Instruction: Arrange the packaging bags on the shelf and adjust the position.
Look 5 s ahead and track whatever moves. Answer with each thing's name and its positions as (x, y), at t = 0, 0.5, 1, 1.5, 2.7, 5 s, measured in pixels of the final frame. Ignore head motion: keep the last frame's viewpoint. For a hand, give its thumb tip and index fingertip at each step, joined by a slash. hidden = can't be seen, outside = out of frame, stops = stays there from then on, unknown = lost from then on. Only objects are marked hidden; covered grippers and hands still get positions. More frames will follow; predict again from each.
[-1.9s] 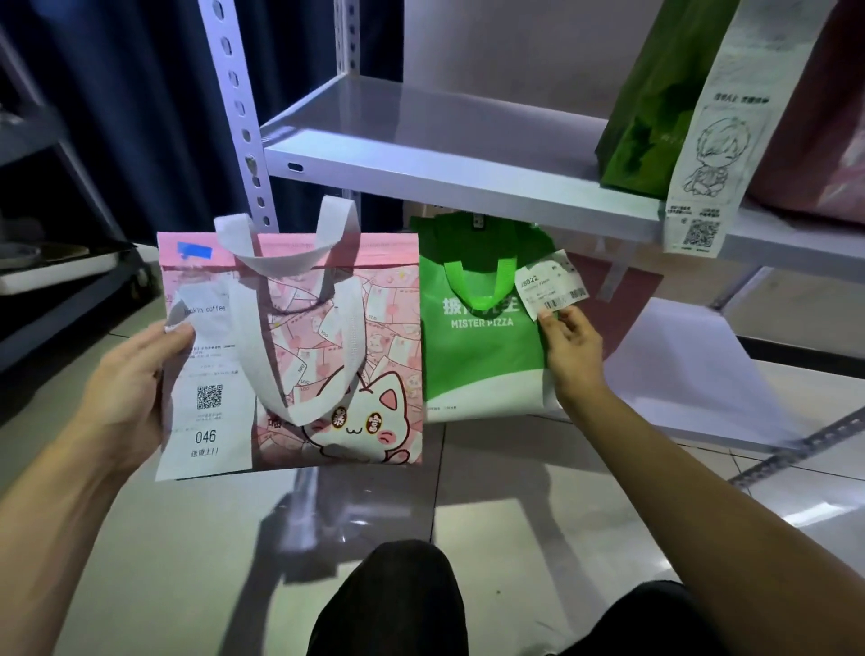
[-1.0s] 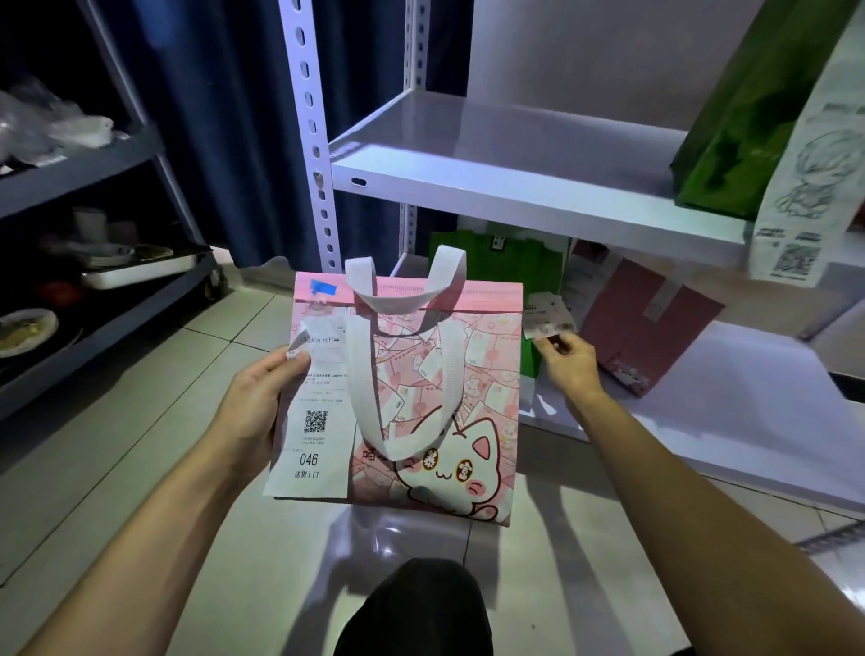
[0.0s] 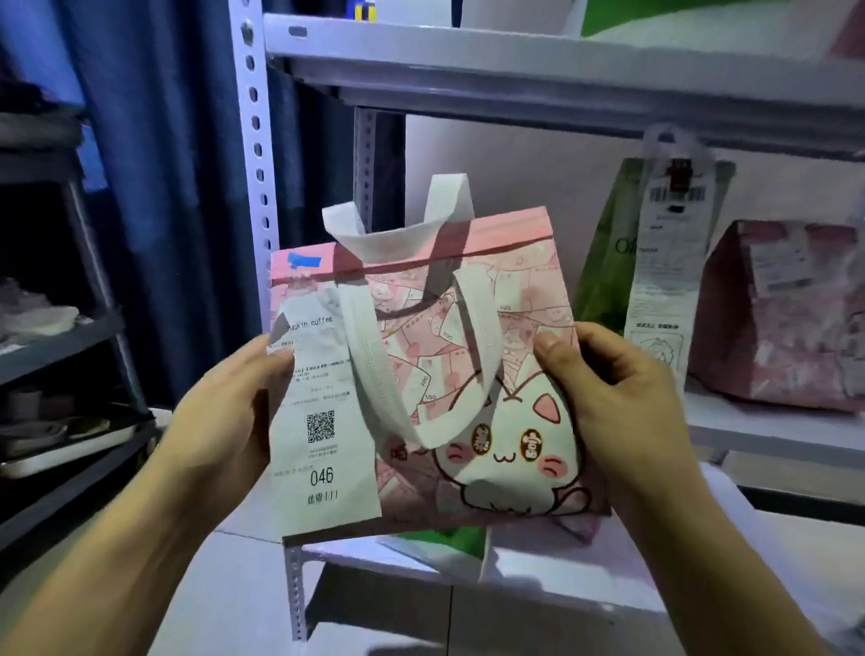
pink cat bag with white handles and 046 receipt: (430, 379) (444, 301) (454, 294) (414, 287) stops
left hand: (294, 354)/(326, 335) (345, 360)/(353, 339) (387, 359)/(379, 328) (381, 347)/(357, 311) (617, 361)/(615, 321) unknown
right hand: (542, 338)/(526, 339) (543, 290)/(538, 314) (535, 341)/(540, 333) (537, 331)/(546, 308) (736, 344)/(729, 329) unknown

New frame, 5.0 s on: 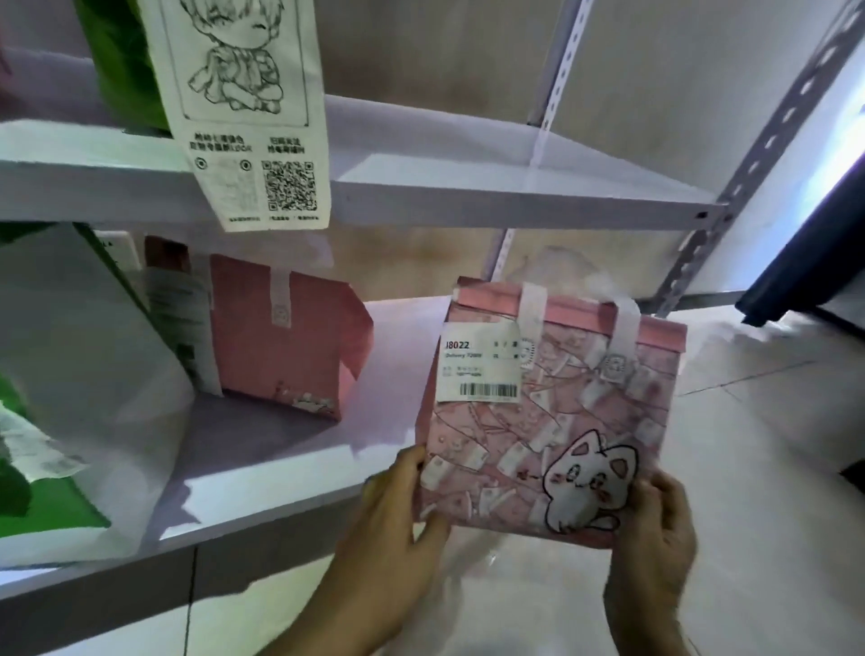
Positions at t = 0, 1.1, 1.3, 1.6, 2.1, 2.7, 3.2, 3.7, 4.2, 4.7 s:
plain pink bag with 366 receipt: (264, 329) (264, 329) (264, 329) (248, 333) (233, 381) (381, 502) outside outside (607, 7) (561, 43)

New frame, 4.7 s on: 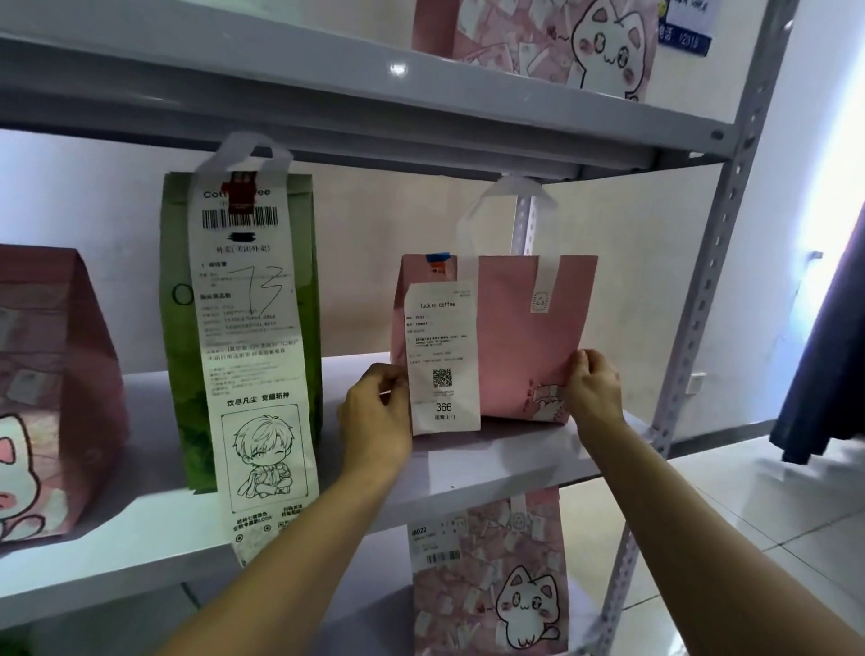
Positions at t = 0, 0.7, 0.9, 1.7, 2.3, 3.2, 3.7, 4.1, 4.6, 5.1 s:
pink cat bag with white handles and 046 receipt: (34, 392) (34, 392) (34, 392) (34, 392) (34, 392) (24, 371) outside stops
green Mister Pizza bag: outside outside outside outside outside outside outside outside (149, 649) (116, 643)
plain pink bag with 366 receipt: (493, 341) (508, 338) (519, 332) stops
tall green bag with long receipt: (243, 331) (243, 331) (243, 331) (276, 324) (332, 328) (361, 315) stops
left hand: (400, 375)/(409, 375) (427, 386)/(429, 354) (427, 394)/(429, 363) (231, 443)/(196, 394) (250, 443)/(226, 383) outside outside outside outside outside
right hand: (585, 352)/(567, 360) (578, 367)/(612, 348) (573, 379)/(597, 355) (293, 403)/(283, 379) (349, 387)/(357, 360) outside/(63, 433) outside outside (212, 639)/(218, 626) outside/(234, 629)

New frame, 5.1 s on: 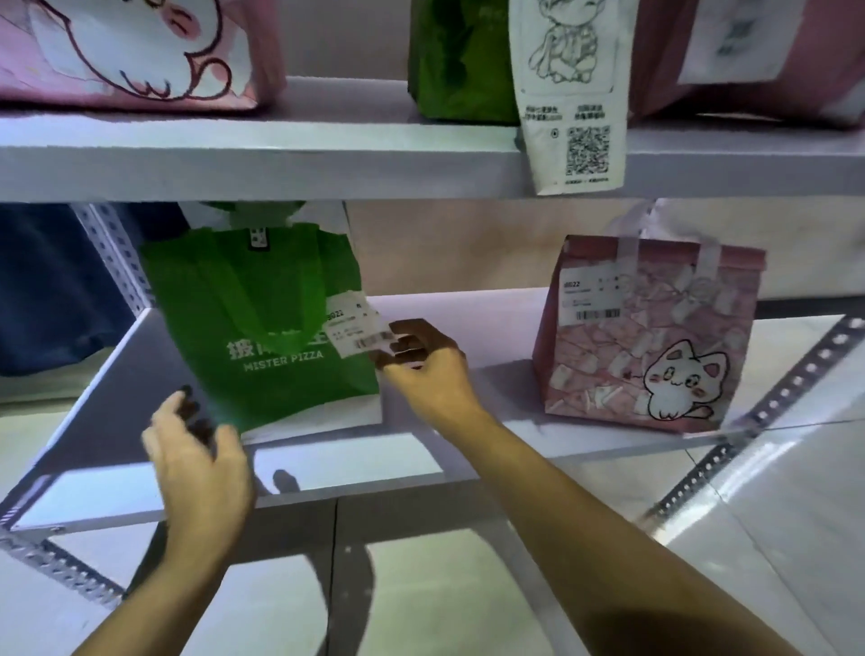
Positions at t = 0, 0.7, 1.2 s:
pink patterned cat bag with small barcode label: (651, 334) (656, 331) (558, 311)
left hand: (224, 427)/(201, 397) (561, 392)/(570, 373) (490, 399)/(484, 367)
right hand: (371, 359)/(382, 334) (710, 402)/(722, 396) (607, 371)/(614, 366)

